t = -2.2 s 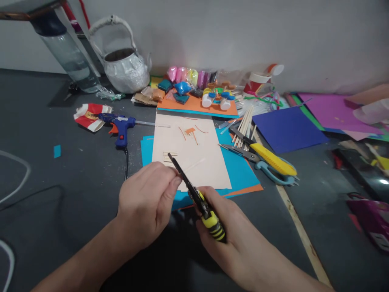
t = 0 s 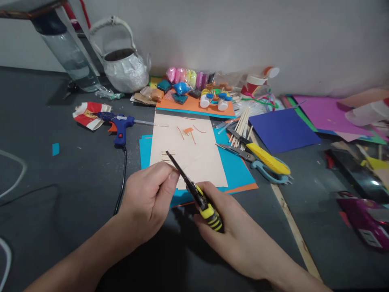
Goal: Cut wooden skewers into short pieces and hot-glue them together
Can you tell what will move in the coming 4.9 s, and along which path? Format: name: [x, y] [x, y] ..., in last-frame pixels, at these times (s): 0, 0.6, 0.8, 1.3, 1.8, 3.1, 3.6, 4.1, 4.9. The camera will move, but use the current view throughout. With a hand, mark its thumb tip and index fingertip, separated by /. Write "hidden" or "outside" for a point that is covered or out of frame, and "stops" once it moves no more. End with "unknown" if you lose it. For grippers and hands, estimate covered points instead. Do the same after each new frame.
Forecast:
black and yellow scissors: [198, 195] [199, 195] [199, 193] [217, 182] [224, 167] [231, 169] [224, 167] [229, 175] [210, 193]
thin wooden skewer length: [191, 165] [189, 165] [189, 164] [188, 162] [197, 180] hidden [203, 177] stops
short wooden skewer piece: hidden hidden hidden hidden hidden hidden [189, 172] [188, 170] [183, 176]
left hand: [174, 171]/[174, 188] [175, 171]/[175, 185] [176, 172]/[173, 190] [173, 169]/[177, 183] [188, 183]/[190, 190] [188, 178]/[188, 187] [186, 173]/[191, 176] [187, 172]/[190, 173] [173, 177]/[183, 175]
right hand: [199, 217]/[195, 207] [198, 212]/[193, 204] [199, 211]/[195, 203] [213, 198]/[208, 179] [224, 174]/[227, 161] [194, 185]/[196, 176] [224, 172]/[228, 166] [237, 191]/[236, 172] [218, 205]/[209, 185]

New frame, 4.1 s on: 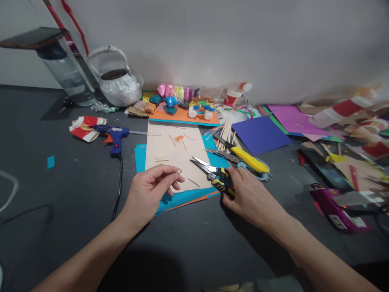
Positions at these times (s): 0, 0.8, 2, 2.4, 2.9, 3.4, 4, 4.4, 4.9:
black and yellow scissors: [218, 176] [201, 192] [203, 191] [203, 194] [205, 187] [202, 193] [203, 190] [204, 192] [215, 165]
short wooden skewer piece: [180, 172] [175, 177] [177, 177] [178, 178] [178, 176] [173, 179] [176, 175] [176, 177] hidden
left hand: [178, 174]/[181, 175] [167, 179]/[175, 176] [173, 178]/[179, 180] [170, 179]/[179, 180] [172, 178]/[178, 177] [167, 178]/[174, 177] [170, 177]/[175, 176] [169, 177]/[175, 179] [172, 179]/[173, 185]
right hand: [226, 190]/[224, 173] [208, 203]/[199, 185] [212, 203]/[204, 194] [211, 203]/[205, 194] [212, 203]/[205, 193] [212, 204]/[206, 198] [210, 202]/[205, 196] [211, 202]/[209, 199] [212, 176]/[224, 172]

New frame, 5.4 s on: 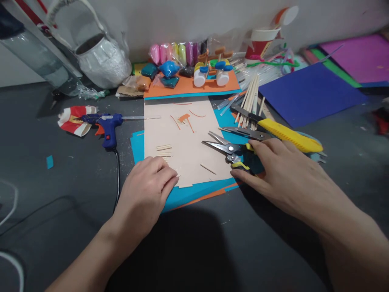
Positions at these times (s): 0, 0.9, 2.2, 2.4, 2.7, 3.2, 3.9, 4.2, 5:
blue hot glue gun: [108, 125] [108, 125] [108, 125] [108, 125] [108, 125] [108, 125] [108, 125] [108, 125] [108, 115]
short wooden skewer piece: hidden hidden [185, 179] [183, 178] [194, 187] [192, 197] [163, 173] [142, 180] [98, 148]
short wooden skewer piece: [185, 185] [185, 185] [194, 187] [195, 187] [198, 185] [199, 195] hidden hidden hidden
left hand: [176, 175]/[175, 181] [175, 181]/[174, 189] [186, 179]/[185, 189] [185, 178]/[184, 185] [197, 189]/[191, 201] [197, 200]/[202, 210] [169, 179]/[170, 172] [141, 190]/[140, 175] [99, 158]/[102, 153]
right hand: [235, 167]/[247, 151] [191, 184]/[194, 188] [203, 187]/[195, 191] [207, 175]/[196, 169] [196, 197]/[192, 184] [197, 202]/[188, 193] [181, 163]/[169, 161] [114, 139]/[119, 127] [109, 126]/[116, 115]

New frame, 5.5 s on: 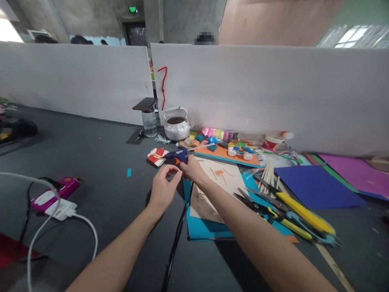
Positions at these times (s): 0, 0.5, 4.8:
blue hot glue gun: [180, 157] [221, 158] hidden
short wooden skewer piece: [189, 174] [182, 170] [198, 191]
left hand: [181, 171]/[180, 172] [182, 172]/[181, 170] [198, 192]/[201, 189]
right hand: [177, 160]/[180, 157] [219, 167]/[218, 171] unknown

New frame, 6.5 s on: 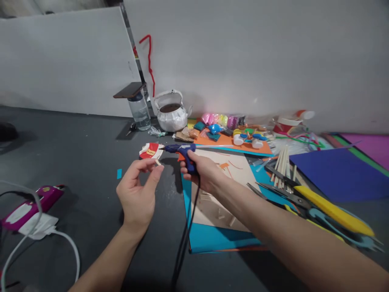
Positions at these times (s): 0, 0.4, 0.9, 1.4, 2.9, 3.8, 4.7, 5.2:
blue hot glue gun: [185, 152] [174, 157] stops
short wooden skewer piece: [158, 162] [183, 179] [217, 220] [218, 225] stops
short wooden skewer piece: hidden [222, 216] [234, 226] [228, 228] [221, 221] stops
left hand: [159, 166]/[156, 162] [184, 183]/[184, 180] [216, 219]/[214, 219] [218, 227]/[215, 226] [218, 224]/[216, 225] [216, 221]/[214, 228] [216, 220]/[213, 227] [211, 219]/[213, 217]
right hand: [180, 150]/[176, 153] [186, 161]/[184, 162] [234, 224]/[238, 227] [230, 237]/[224, 225] [222, 224]/[219, 227] [220, 225]/[218, 227] stops

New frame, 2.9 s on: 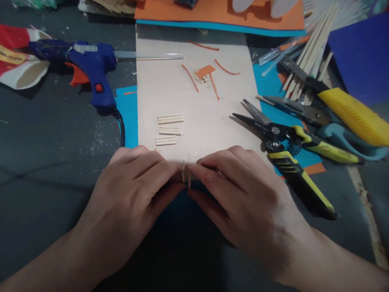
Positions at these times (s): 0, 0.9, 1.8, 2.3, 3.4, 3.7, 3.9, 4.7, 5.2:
short wooden skewer piece: [184, 174] [183, 177] [183, 178] [184, 178] [205, 163] [211, 169] [210, 177] [196, 191] [194, 192]
short wooden skewer piece: [189, 179] [186, 179] [186, 181] [186, 182] [206, 169] [215, 174] [215, 183] [201, 201] [197, 200]
left hand: [186, 181]/[184, 179] [182, 177]/[180, 184] [183, 175]/[179, 183] [174, 175]/[178, 170] [170, 170]/[179, 165] [171, 172]/[180, 167] [171, 172]/[179, 166] [178, 190]/[184, 191] [178, 188]/[184, 196]
right hand: [193, 178]/[190, 178] [190, 179]/[188, 179] [186, 182]/[189, 177] [190, 183]/[190, 178] [220, 167]/[220, 170] [232, 172]/[232, 174] [233, 185]/[230, 186] [237, 201]/[216, 224] [231, 197]/[211, 225]

